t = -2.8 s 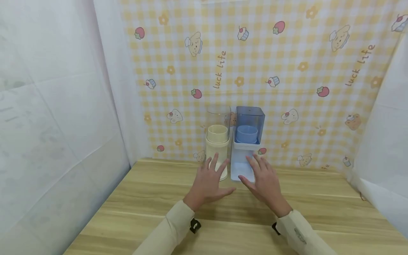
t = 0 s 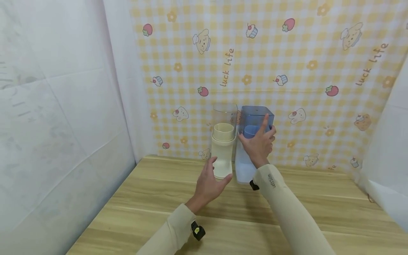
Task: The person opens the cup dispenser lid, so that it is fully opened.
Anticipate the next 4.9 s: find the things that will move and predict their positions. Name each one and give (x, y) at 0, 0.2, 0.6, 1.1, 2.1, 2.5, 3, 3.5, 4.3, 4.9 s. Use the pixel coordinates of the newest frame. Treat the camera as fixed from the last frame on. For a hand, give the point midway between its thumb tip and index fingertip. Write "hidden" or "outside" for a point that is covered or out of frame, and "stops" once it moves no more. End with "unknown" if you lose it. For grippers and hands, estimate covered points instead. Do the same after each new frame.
light blue cup dispenser base: (249, 153) (249, 154) (250, 156) (250, 159) (251, 168) (250, 170) (248, 175) (247, 180) (246, 191) (246, 197)
translucent blue dispenser lid: (256, 125) (256, 125) (257, 127) (257, 129) (258, 137) (257, 138) (255, 143) (253, 147) (252, 157) (252, 162)
left hand: (222, 166) (223, 167) (223, 168) (224, 169) (224, 170) (223, 170) (223, 167) (225, 166) (225, 170) (231, 178)
right hand: (252, 124) (252, 125) (254, 127) (256, 131) (260, 140) (261, 144) (263, 148) (265, 152) (267, 160) (269, 164)

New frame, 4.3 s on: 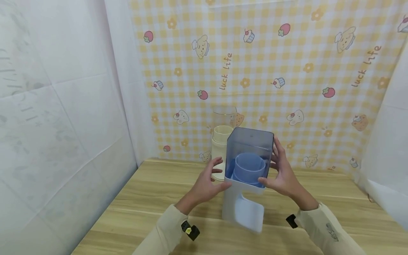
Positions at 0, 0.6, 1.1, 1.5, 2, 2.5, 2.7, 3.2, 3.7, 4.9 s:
left hand: (225, 170) (230, 177) (231, 179) (232, 180) (233, 179) (234, 180) stops
right hand: (265, 159) (266, 163) (267, 163) (264, 159) (261, 160) (261, 160) (261, 158) (262, 157) (264, 156) (269, 149)

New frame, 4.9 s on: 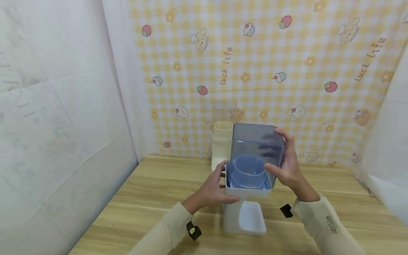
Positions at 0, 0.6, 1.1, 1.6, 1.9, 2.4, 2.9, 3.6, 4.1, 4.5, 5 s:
light blue cup dispenser base: (246, 192) (246, 192) (245, 191) (244, 189) (244, 189) (243, 187) (242, 185) (242, 181) (243, 178) (244, 176) (246, 173)
translucent blue dispenser lid: (256, 155) (267, 147) (281, 148) (295, 150) (299, 151) (304, 156) (303, 161) (304, 166) (301, 168) (299, 169) (293, 175)
left hand: (233, 179) (232, 179) (232, 179) (230, 177) (230, 175) (229, 175) (227, 172) (226, 164) (226, 166) (229, 164) (238, 161)
right hand: (269, 145) (283, 140) (298, 140) (312, 143) (319, 145) (322, 150) (323, 157) (323, 161) (320, 164) (316, 166) (308, 171)

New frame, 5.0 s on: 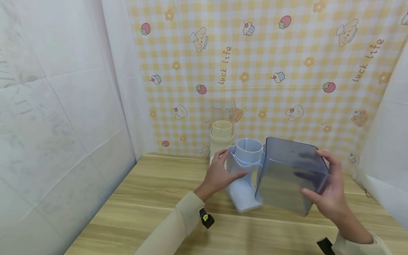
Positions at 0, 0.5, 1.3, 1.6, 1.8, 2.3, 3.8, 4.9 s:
light blue cup dispenser base: (244, 173) (246, 170) (249, 164) (250, 161) (250, 160) (250, 156) (250, 147) (249, 146)
translucent blue dispenser lid: (291, 175) (286, 182) (272, 190) (265, 192) (263, 193) (261, 192) (257, 188) (254, 187)
left hand: (236, 160) (238, 156) (239, 154) (240, 151) (240, 150) (241, 147) (241, 140) (239, 139)
right hand: (306, 170) (299, 177) (285, 185) (277, 188) (275, 188) (272, 188) (267, 182) (263, 182)

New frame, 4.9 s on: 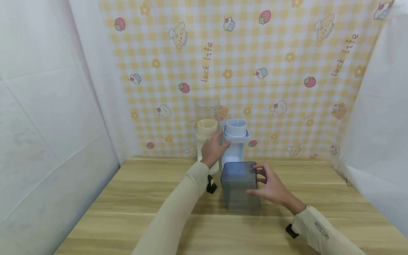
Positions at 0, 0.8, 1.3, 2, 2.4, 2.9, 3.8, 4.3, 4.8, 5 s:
translucent blue dispenser lid: (240, 186) (242, 183) (241, 181) (238, 179) (237, 177) (236, 176) (231, 178) stops
left hand: (225, 137) (216, 149) (214, 159) (208, 161) (207, 163) (205, 163) (202, 159) stops
right hand: (249, 180) (251, 176) (251, 173) (250, 171) (248, 169) (247, 168) (244, 149) (234, 139) (222, 125) (219, 122)

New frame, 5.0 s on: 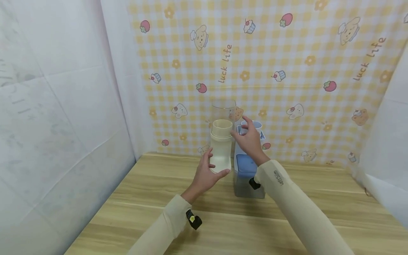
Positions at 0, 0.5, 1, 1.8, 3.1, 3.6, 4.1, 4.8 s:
cream cup dispenser with clear lid: (222, 136) (222, 136) (221, 136) (220, 138) (213, 143) (212, 147) (213, 152) (215, 164)
left hand: (218, 159) (218, 160) (218, 161) (217, 163) (202, 162) (199, 161) stops
right hand: (236, 123) (226, 114) (222, 112) (220, 114) (215, 119) (217, 122) (220, 127) (224, 136)

